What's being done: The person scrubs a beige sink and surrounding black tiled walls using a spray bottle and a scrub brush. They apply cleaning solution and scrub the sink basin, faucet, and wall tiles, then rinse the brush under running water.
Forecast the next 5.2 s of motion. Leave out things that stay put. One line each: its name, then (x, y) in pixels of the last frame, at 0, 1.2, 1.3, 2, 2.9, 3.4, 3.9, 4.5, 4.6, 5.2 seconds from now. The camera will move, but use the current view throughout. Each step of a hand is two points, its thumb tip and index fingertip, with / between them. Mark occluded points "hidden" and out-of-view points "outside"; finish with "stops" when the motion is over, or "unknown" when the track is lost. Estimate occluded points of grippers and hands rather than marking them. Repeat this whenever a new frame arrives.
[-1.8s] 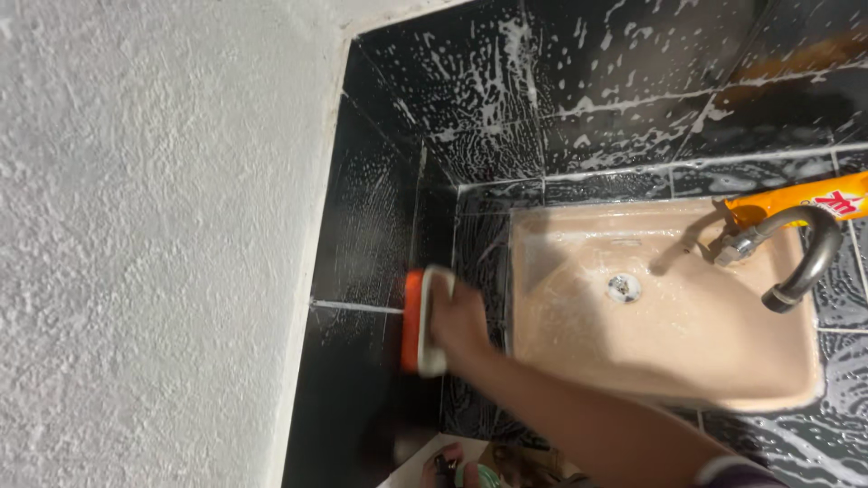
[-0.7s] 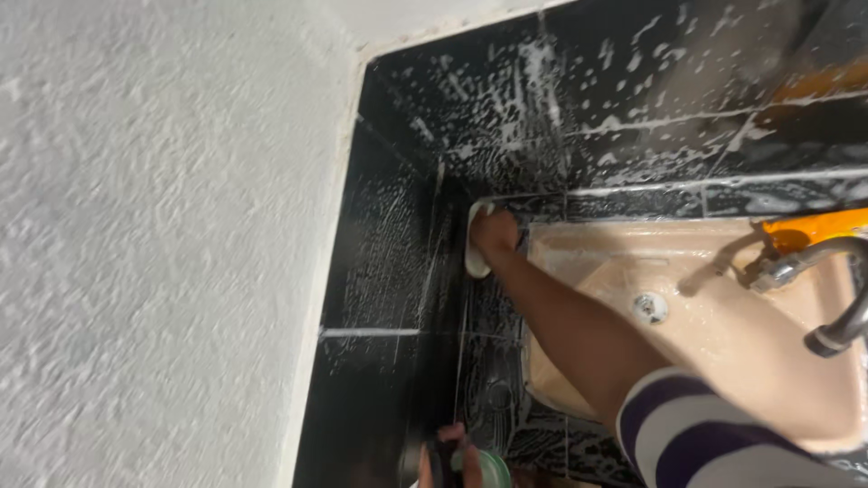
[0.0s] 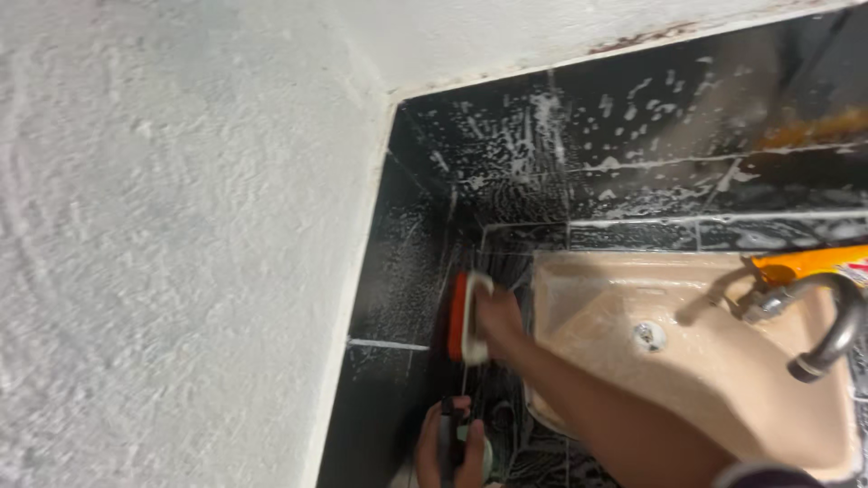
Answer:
white scrub brush with orange bristles: (468, 317) (368, 113) (369, 230) (472, 213) (476, 337) (464, 426) (472, 446) (482, 391) (481, 391) (444, 454)
green spray bottle with black trigger: (461, 445) (457, 448) (460, 453) (469, 465) outside outside outside outside outside outside
left hand: (474, 419)/(462, 401) (457, 421)/(443, 411) (460, 422)/(447, 412) (468, 440)/(456, 429) outside outside outside outside outside outside
right hand: (480, 285)/(472, 301) (380, 104)/(375, 103) (378, 224)/(374, 212) (477, 197)/(478, 209) (481, 309)/(475, 310) (469, 377)/(465, 383) (479, 391)/(467, 398) (479, 362)/(491, 374) (479, 374)/(494, 386) (454, 423)/(444, 419)

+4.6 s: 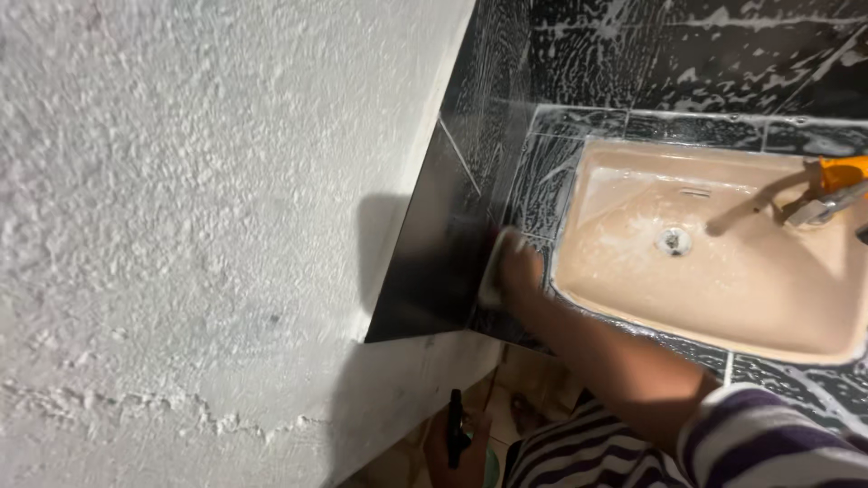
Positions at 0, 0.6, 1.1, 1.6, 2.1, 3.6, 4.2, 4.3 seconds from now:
white scrub brush with orange bristles: (499, 267) (477, 285) (494, 203) (463, 282) (449, 227) (439, 200) (459, 174) (432, 246)
green spray bottle with black trigger: (467, 441) (472, 445) (457, 465) (439, 467) (426, 474) (422, 457) (435, 448) (432, 449)
left hand: (487, 405)/(473, 420) (489, 411)/(473, 425) (482, 432)/(460, 428) (464, 428)/(447, 436) (462, 448)/(431, 440) (440, 435)/(420, 406) (445, 424)/(432, 403) (439, 421)/(424, 402)
right hand: (503, 249)/(511, 267) (496, 255)/(480, 259) (506, 196)/(493, 206) (480, 236)/(453, 234) (474, 170)/(465, 199) (461, 172)/(446, 188) (470, 193)/(456, 207) (450, 232)/(450, 243)

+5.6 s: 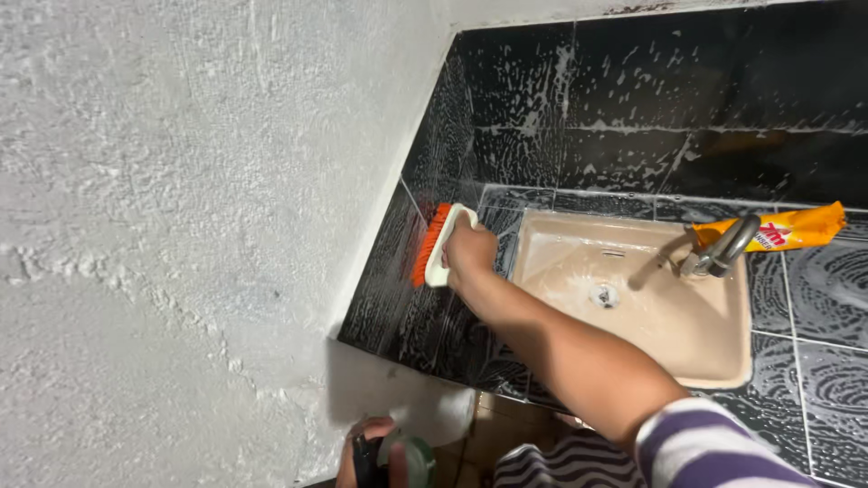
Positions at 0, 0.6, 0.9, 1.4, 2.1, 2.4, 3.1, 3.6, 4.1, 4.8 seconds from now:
white scrub brush with orange bristles: (441, 244) (420, 346) (416, 346) (436, 321) (451, 338) (503, 359) (675, 349) outside outside outside
green spray bottle with black trigger: (391, 458) (410, 462) (397, 453) (426, 450) (438, 430) (444, 421) (569, 407) (748, 328) (699, 291) (680, 247)
left hand: (393, 439)/(381, 432) (401, 434)/(390, 426) (409, 431)/(397, 424) (424, 430)/(413, 423) (450, 428)/(440, 412) (454, 412)/(452, 397) (602, 401)/(595, 386) (779, 330)/(772, 322) (730, 307)/(711, 294) (712, 277)/(693, 262)
right hand: (452, 241)/(441, 259) (443, 289)/(438, 292) (449, 295)/(445, 305) (449, 275)/(446, 288) (454, 319)/(458, 328) (485, 361)/(489, 351) (679, 347)/(685, 349) outside outside outside

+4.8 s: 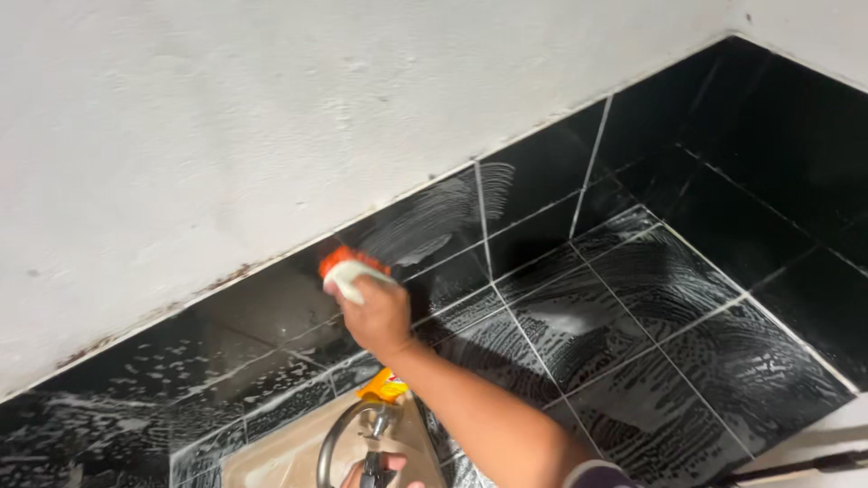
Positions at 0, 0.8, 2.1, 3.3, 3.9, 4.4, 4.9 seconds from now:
white scrub brush with orange bristles: (353, 274) (596, 108) (647, 130) (536, 225) (404, 310) (428, 289) (548, 245)
green spray bottle with black trigger: (376, 473) (436, 426) (476, 393) (453, 453) (455, 449) (453, 458) (456, 445)
left hand: (418, 477)/(397, 474) (462, 424)/(443, 421) (498, 392)/(478, 378) (485, 456)/(467, 434) (480, 447)/(459, 430) (474, 451)/(456, 437) (478, 440)/(463, 425)
right hand: (347, 278)/(359, 267) (591, 93)/(579, 107) (645, 116)/(646, 120) (524, 228)/(522, 237) (394, 326)/(398, 325) (417, 308)/(423, 312) (541, 231)/(548, 235)

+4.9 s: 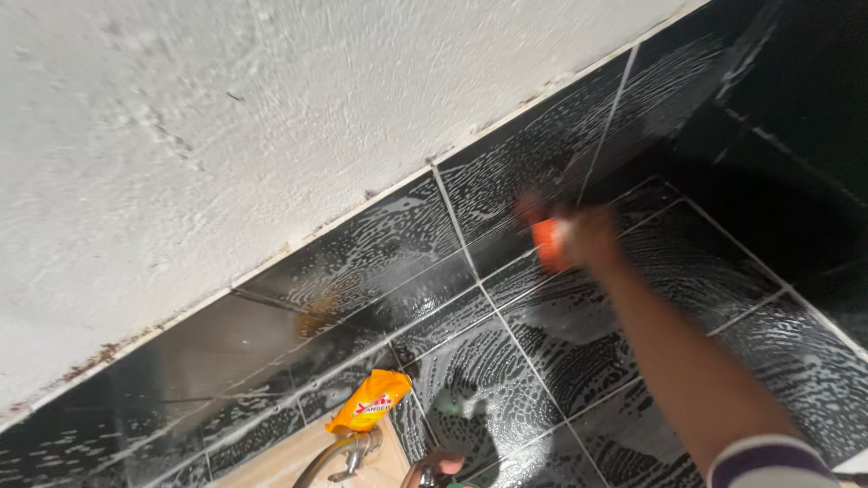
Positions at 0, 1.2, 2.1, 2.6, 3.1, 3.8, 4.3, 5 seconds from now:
white scrub brush with orange bristles: (557, 241) (363, 368) (450, 405) outside outside (509, 486) outside outside
green spray bottle with black trigger: (439, 477) outside outside outside outside outside outside outside
orange cleanser pouch: (370, 403) (370, 403) (427, 429) outside outside outside (498, 486) (515, 474)
left hand: (465, 472)/(449, 453) outside outside outside outside outside outside outside
right hand: (550, 224)/(559, 229) (367, 385)/(375, 374) (442, 435)/(444, 411) outside outside (491, 487)/(500, 481) (487, 466)/(491, 459) outside

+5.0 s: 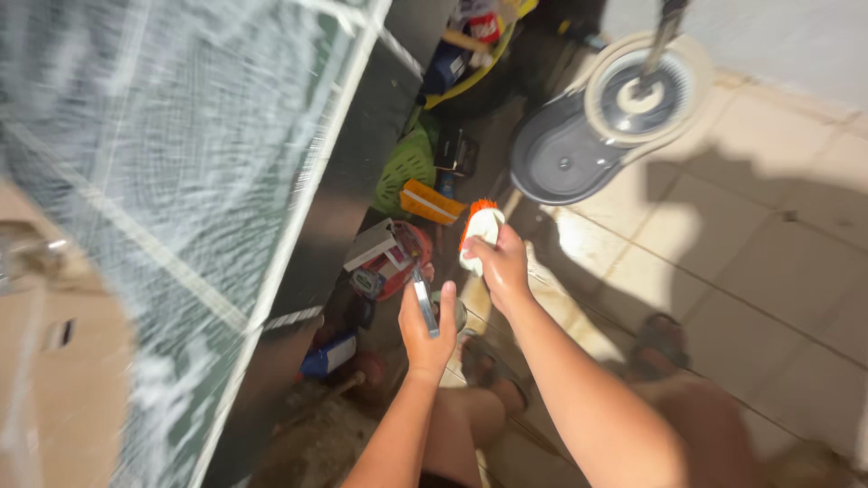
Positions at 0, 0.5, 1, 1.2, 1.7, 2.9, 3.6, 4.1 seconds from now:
white scrub brush with orange bristles: (481, 235) (481, 366) outside outside (270, 487) (228, 310) (218, 312) (186, 289)
green spray bottle with black trigger: (435, 306) (409, 447) outside outside outside outside outside outside
left hand: (450, 290)/(432, 283) (425, 432)/(412, 407) outside outside outside outside (182, 472)/(195, 477) (185, 472)/(195, 487)
right hand: (469, 241)/(474, 226) (484, 369)/(483, 363) outside outside outside/(277, 485) (241, 324)/(235, 323) (239, 329)/(228, 325) (206, 322)/(197, 317)

